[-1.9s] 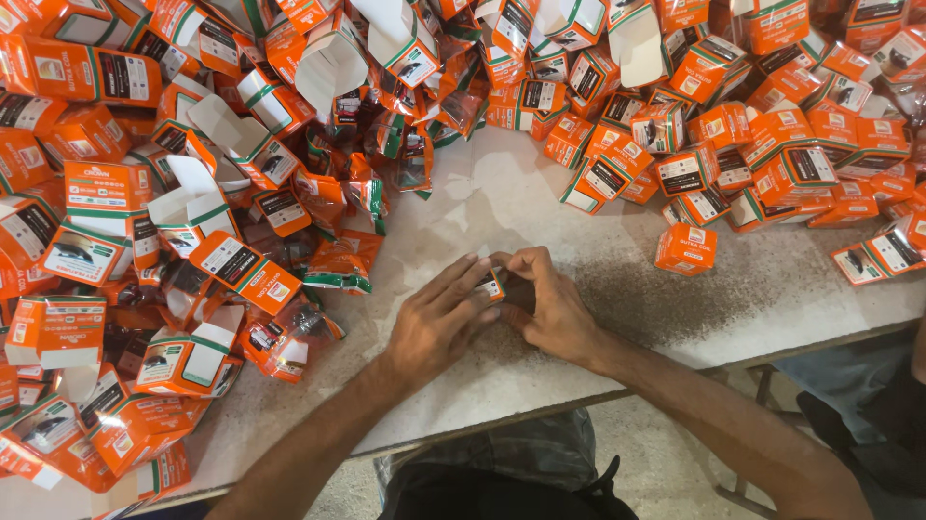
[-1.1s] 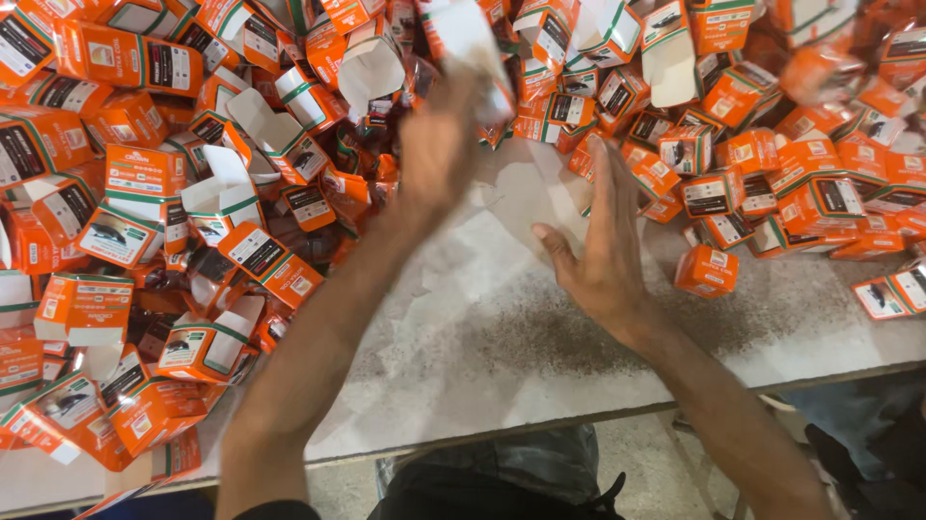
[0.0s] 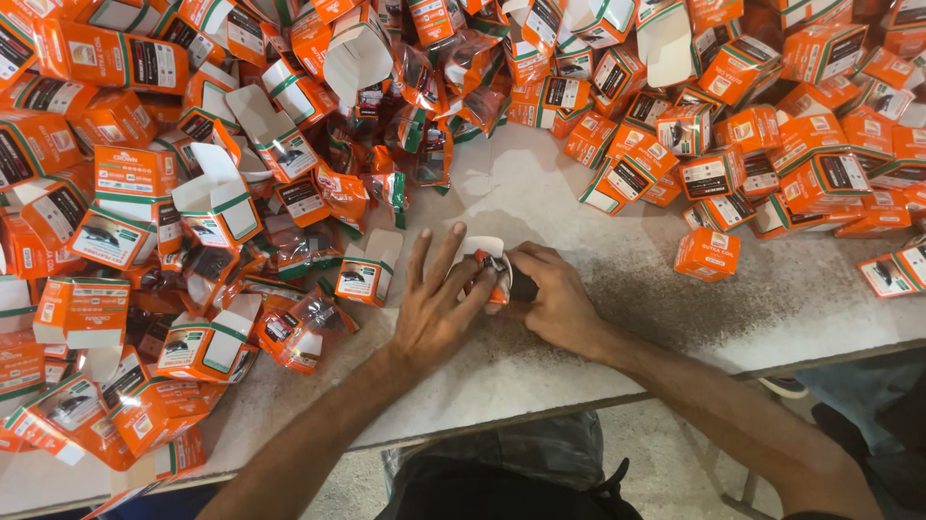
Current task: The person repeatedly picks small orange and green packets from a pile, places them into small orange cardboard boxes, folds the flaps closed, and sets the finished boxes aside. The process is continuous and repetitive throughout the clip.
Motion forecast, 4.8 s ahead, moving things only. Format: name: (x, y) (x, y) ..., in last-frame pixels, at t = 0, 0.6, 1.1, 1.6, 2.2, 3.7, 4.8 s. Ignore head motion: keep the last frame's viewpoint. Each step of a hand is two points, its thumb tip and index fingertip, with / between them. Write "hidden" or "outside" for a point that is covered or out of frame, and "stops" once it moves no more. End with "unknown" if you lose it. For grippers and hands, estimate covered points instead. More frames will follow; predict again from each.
small orange cardboard box: (368, 274) (368, 274) (368, 274) (368, 274) (368, 274) (511, 261) (502, 260)
orange and green packet: (386, 188) (386, 188) (386, 188) (386, 188) (386, 188) (402, 153) (503, 257)
left hand: (486, 294)/(490, 271) (485, 265)/(479, 256) (478, 268)/(479, 249) (479, 296)/(479, 274) (479, 311)/(482, 284) (411, 210)/(414, 171) (497, 290)/(493, 265)
right hand: (499, 307)/(496, 261) (495, 306)/(498, 260) (497, 306)/(497, 273) (504, 304)/(497, 251) (490, 316)/(491, 240) (509, 285)/(520, 235) (509, 301)/(508, 247)

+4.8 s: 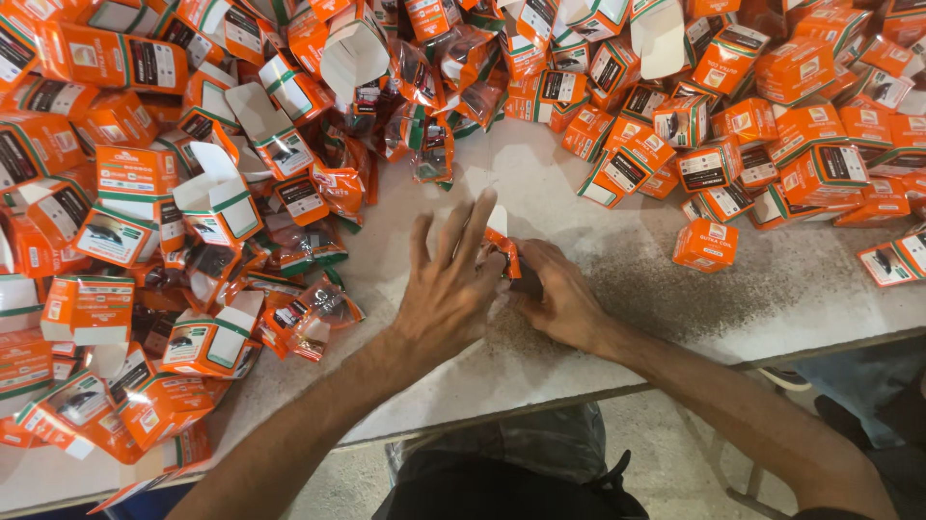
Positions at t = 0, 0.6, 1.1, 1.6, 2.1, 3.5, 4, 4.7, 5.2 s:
small orange cardboard box: (501, 254) (494, 253) (487, 262) (487, 267) (492, 273) hidden hidden hidden hidden
small orange cardboard box: (217, 202) (217, 202) (217, 202) (217, 202) (217, 202) (504, 248) (493, 266) (486, 262) (485, 266)
small orange cardboard box: (278, 143) (278, 143) (278, 143) (278, 143) (278, 143) (278, 143) (354, 211) (390, 243) (390, 243)
orange and green packet: (339, 191) (339, 191) (339, 191) (339, 191) (339, 191) hidden (433, 256) (485, 264) (482, 270)
left hand: (497, 285)/(492, 260) (500, 283)/(507, 255) (498, 259)/(488, 245) (486, 262)/(484, 263) (490, 298)/(500, 273) (382, 211)/(356, 185) (430, 268)/(431, 256) (485, 259)/(463, 235) (461, 265)/(474, 252)
right hand: (509, 296)/(507, 242) (510, 296)/(508, 240) (502, 299)/(513, 237) (506, 300)/(501, 275) (508, 296)/(521, 259) (500, 279)/(515, 224) (499, 294)/(510, 244) (498, 298)/(503, 243) (495, 300)/(490, 264)

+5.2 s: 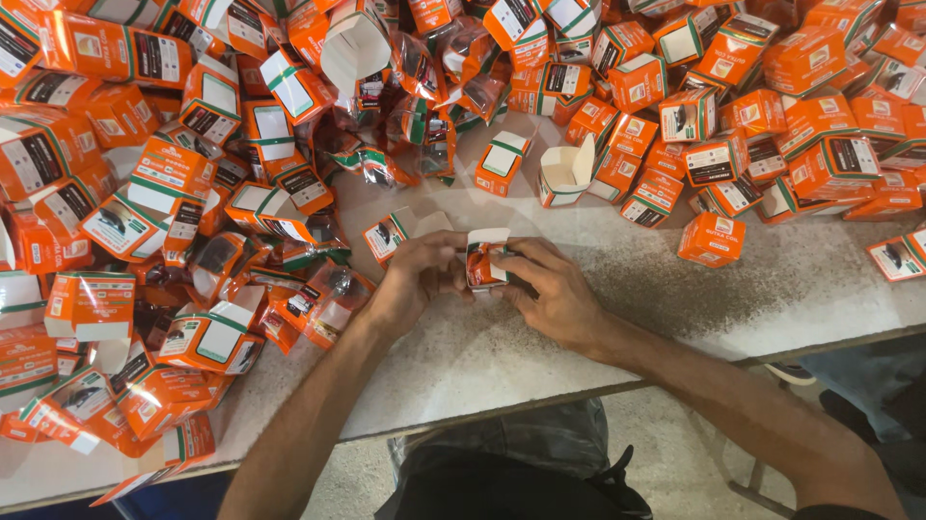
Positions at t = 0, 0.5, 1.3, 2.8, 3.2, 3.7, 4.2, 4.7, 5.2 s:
small orange cardboard box: (488, 261) (490, 273) (564, 210) hidden hidden hidden hidden hidden hidden
small orange cardboard box: (391, 237) (391, 237) hidden (483, 255) (481, 257) (477, 263) (483, 270) (500, 267) (806, 124)
small orange cardboard box: (564, 175) (564, 175) (564, 175) (564, 175) (564, 175) (564, 175) (564, 175) (564, 175) (563, 220)
orange and green packet: (372, 163) (372, 163) (372, 163) (492, 275) (483, 262) (477, 269) hidden hidden hidden
left hand: (464, 260)/(477, 248) (487, 299)/(492, 261) (430, 271)/(419, 228) (475, 293)/(490, 255) (480, 262)/(456, 224) (464, 259)/(476, 247) (479, 294)/(488, 267) (500, 299)/(501, 271) (553, 241)/(552, 233)
right hand: (498, 295)/(493, 259) (502, 293)/(516, 256) (550, 223)/(562, 181) (505, 295)/(501, 248) (494, 297)/(503, 246) (495, 294)/(487, 254) (496, 294)/(514, 254) (522, 290)/(509, 240) (556, 255)/(582, 183)

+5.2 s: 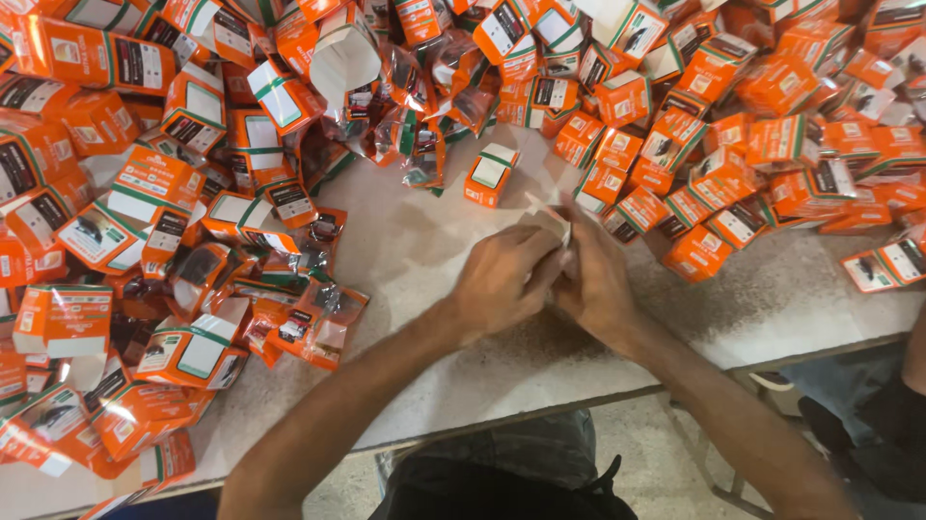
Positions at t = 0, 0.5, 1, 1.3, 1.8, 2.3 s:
small orange cardboard box: (551, 231) (508, 266) (476, 274) (471, 269) stops
orange and green packet: (422, 157) (422, 167) (472, 278) stops
left hand: (541, 251)/(540, 243) (432, 209)/(438, 167) (464, 307)/(470, 271) (466, 281)/(457, 250) (453, 269)/(465, 257) (464, 256)/(466, 255)
right hand: (544, 265)/(569, 194) (506, 292)/(510, 233) (485, 304)/(481, 258) (478, 307)/(477, 258) (481, 303)/(477, 253) (483, 307)/(486, 246)

